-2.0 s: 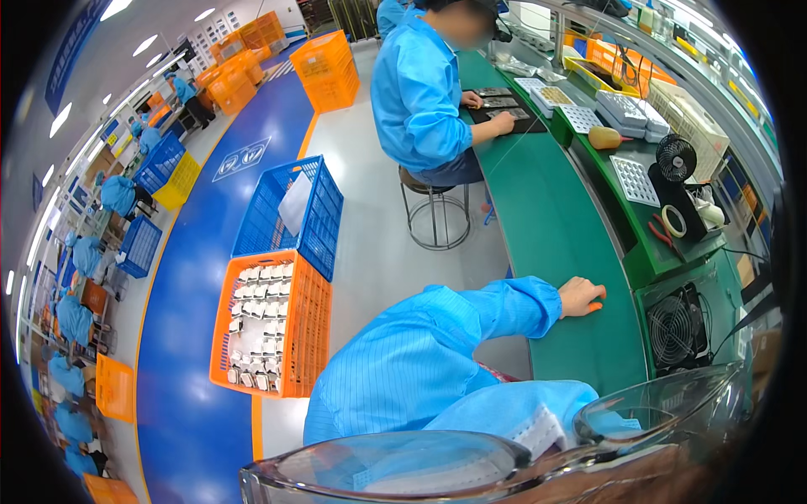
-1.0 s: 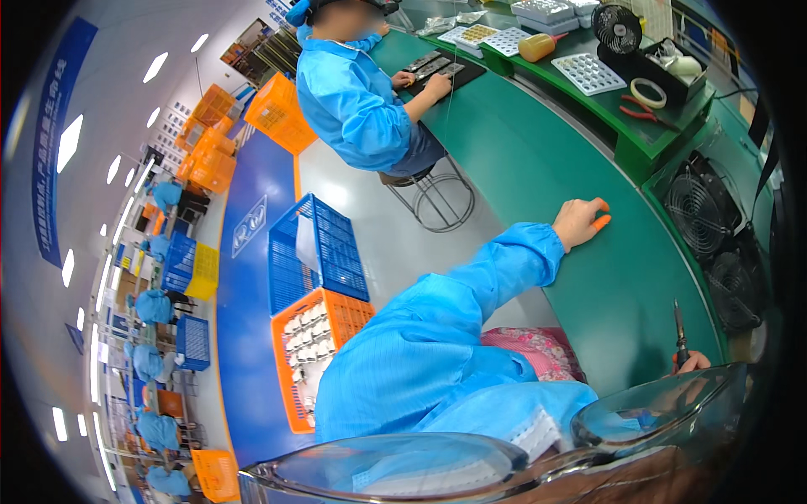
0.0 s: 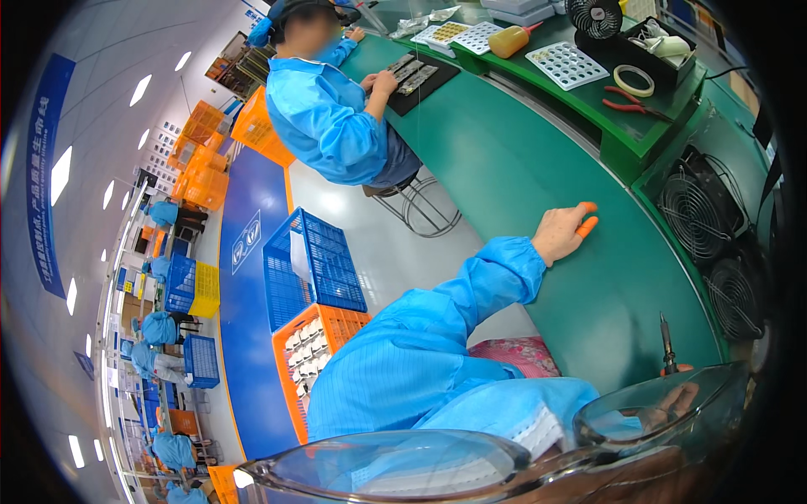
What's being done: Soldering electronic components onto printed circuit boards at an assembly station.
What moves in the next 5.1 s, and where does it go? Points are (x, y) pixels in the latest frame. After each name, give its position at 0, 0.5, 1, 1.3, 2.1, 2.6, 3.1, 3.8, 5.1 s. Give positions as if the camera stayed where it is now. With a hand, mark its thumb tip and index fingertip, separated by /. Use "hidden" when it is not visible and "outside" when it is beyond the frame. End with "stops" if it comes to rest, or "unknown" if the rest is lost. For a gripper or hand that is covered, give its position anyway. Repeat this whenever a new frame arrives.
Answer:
soldering iron with blue handle: (670, 363) (667, 374) (661, 388) (661, 389) (664, 381) (666, 371) (665, 377) (659, 392) (662, 392)
right hand: (679, 378)/(676, 377) (680, 372)/(677, 371) (668, 362)/(666, 366) (670, 359)/(668, 364) (675, 372)/(673, 373) (681, 373)/(676, 372) (678, 374)/(674, 374) (668, 371)/(666, 374) (671, 370)/(667, 373)

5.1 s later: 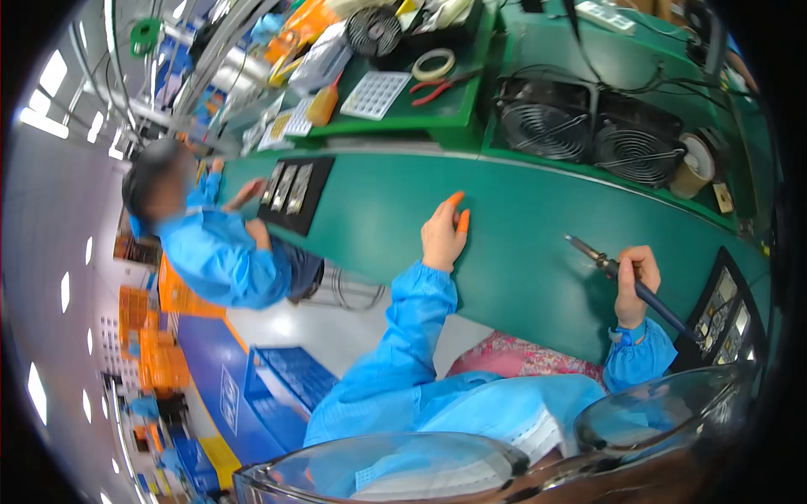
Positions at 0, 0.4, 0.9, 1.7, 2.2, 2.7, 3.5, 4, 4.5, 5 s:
soldering iron with blue handle: (630, 282) (631, 273) (629, 274) (622, 250) (635, 267) (648, 276) (612, 314) (605, 319) stops
black tray with three circuit boards: (294, 192) (294, 192) (294, 192) (360, 203) (392, 218) (504, 259) (506, 272) stops
left hand: (466, 213)/(463, 196) (400, 241)/(384, 229) (381, 263)/(354, 271) (380, 264)/(371, 265) (438, 268)/(443, 276) (556, 346)/(563, 354) (511, 299)/(515, 291) (522, 309)/(522, 301) (526, 310)/(528, 301) (535, 305)/(537, 296)
right hand: (623, 260)/(622, 264) (637, 258)/(634, 259) (634, 258)/(630, 260) (643, 250)/(640, 251) (646, 251)/(641, 252) (656, 257)/(652, 256) (612, 302)/(613, 301) (604, 310)/(608, 309) stops

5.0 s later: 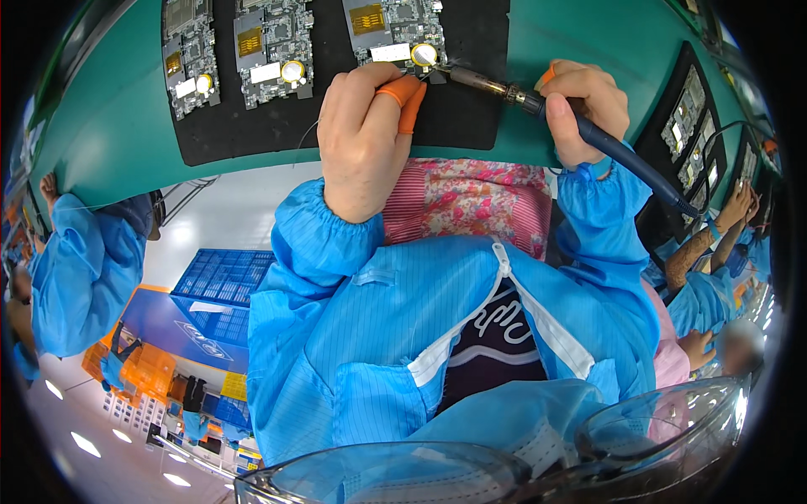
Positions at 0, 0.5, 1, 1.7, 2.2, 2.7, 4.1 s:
soldering iron with blue handle: (557, 113) (566, 110) (551, 113) (550, 113) (549, 112) (549, 112) (434, 86)
thin solder wire: (419, 76) (376, 90) (408, 96) (415, 94) (413, 93) (417, 83) (305, 106)
left hand: (408, 95)/(408, 82) (364, 107)/(355, 91) (387, 118)/(387, 103) (393, 112)/(394, 98) (390, 113)/(392, 98) (392, 101)/(394, 85) (295, 128)/(275, 124)
right hand: (548, 94)/(555, 95) (563, 92)/(565, 91) (541, 97)/(546, 92) (540, 96)/(544, 93) (541, 97)/(546, 94) (540, 98)/(545, 95) (412, 74)/(424, 68)

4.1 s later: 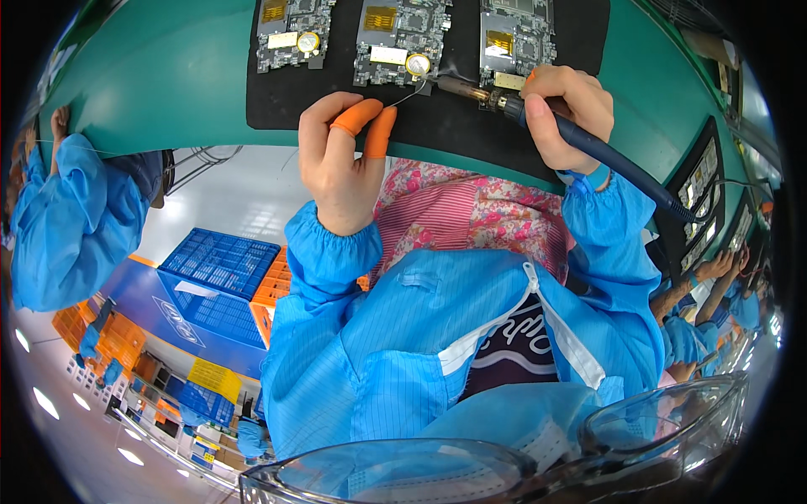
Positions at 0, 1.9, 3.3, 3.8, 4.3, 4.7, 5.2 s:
soldering iron with blue handle: (540, 117) (563, 113) (529, 126) (566, 115) (653, 137) (589, 133) (549, 125)
black tray with three circuit boards: (424, 63) (424, 63) (424, 63) (426, 59) (511, 75) stops
thin solder wire: (403, 98) (421, 100) (407, 86) (249, 73) (367, 103) (404, 100) (411, 98)
left hand: (384, 117)/(372, 106) (399, 111)/(400, 101) (388, 102)/(387, 88) (244, 101)/(244, 82) (342, 124)/(340, 105) (380, 112)/(375, 101) (394, 112)/(384, 102)
right hand: (524, 102)/(535, 100) (551, 90)/(556, 91) (511, 109)/(518, 105) (565, 96)/(563, 92) (674, 133)/(664, 126) (589, 110)/(590, 109) (537, 106)/(542, 106)

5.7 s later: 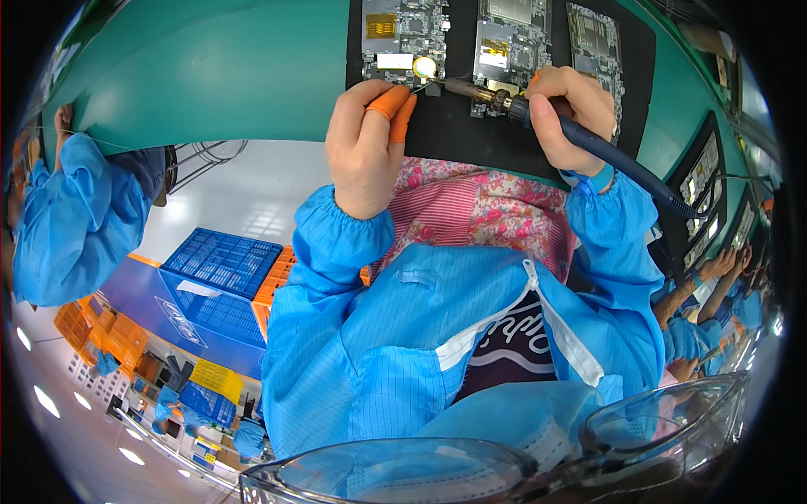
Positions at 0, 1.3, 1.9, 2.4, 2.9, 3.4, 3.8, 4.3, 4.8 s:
soldering iron with blue handle: (542, 116) (530, 122) (531, 121) (578, 115) (622, 134) (729, 257) (755, 329) (741, 312) (734, 302)
black tray with three circuit boards: (504, 76) (504, 76) (504, 76) (504, 76) (532, 73) (601, 108) (688, 183) (692, 193) (731, 202)
thin solder wire: (419, 89) (397, 96) (410, 89) (360, 89) (316, 91) (380, 82) (625, 107) hidden hidden
left hand: (405, 103)/(398, 92) (382, 109)/(375, 99) (397, 104)/(393, 94) (335, 109)/(321, 81) (354, 71)/(359, 37) (429, 108)/(434, 61) (633, 148)/(647, 122) (668, 186)/(672, 147) (645, 187)/(667, 176)
right hand: (530, 100)/(537, 100) (519, 110)/(525, 106) (517, 109)/(523, 105) (581, 97)/(578, 91) (619, 101)/(614, 106) (746, 248)/(739, 235) (763, 338)/(764, 323) (751, 319)/(750, 307) (744, 305)/(740, 295)

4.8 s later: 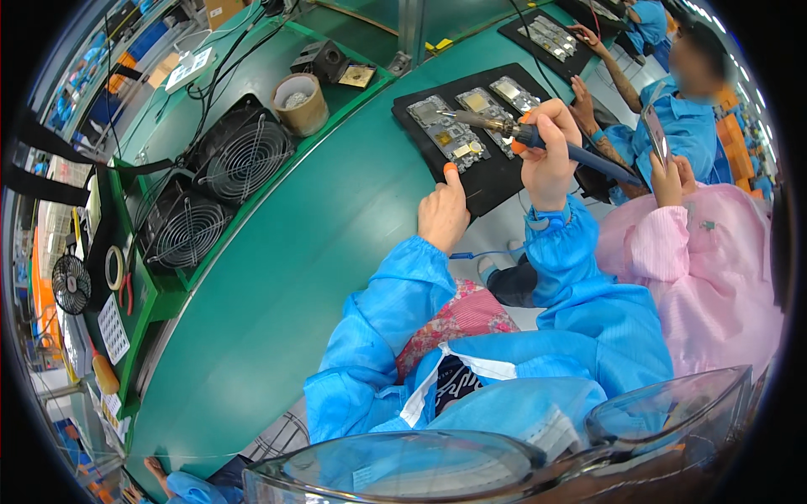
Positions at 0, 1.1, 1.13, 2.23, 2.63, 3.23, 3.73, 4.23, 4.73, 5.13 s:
soldering iron with blue handle: (540, 137) (496, 150) (486, 151) (400, 146) stops
left hand: (454, 204)/(448, 177) (454, 183)/(447, 176) (438, 194)/(433, 187) (203, 314)/(208, 304) (206, 312)/(209, 305) (215, 308)/(215, 301) (222, 310)/(219, 304) (218, 313)/(216, 308) (220, 312)/(219, 308) (225, 311)/(220, 305)
right hand: (545, 117)/(535, 124) (505, 124)/(497, 131) (490, 126)/(483, 134) (390, 129)/(392, 139) (398, 123)/(399, 132) (401, 122)/(400, 131) (396, 126)/(399, 136) (396, 131)/(395, 142) (397, 132)/(396, 141) (402, 123)/(402, 133)

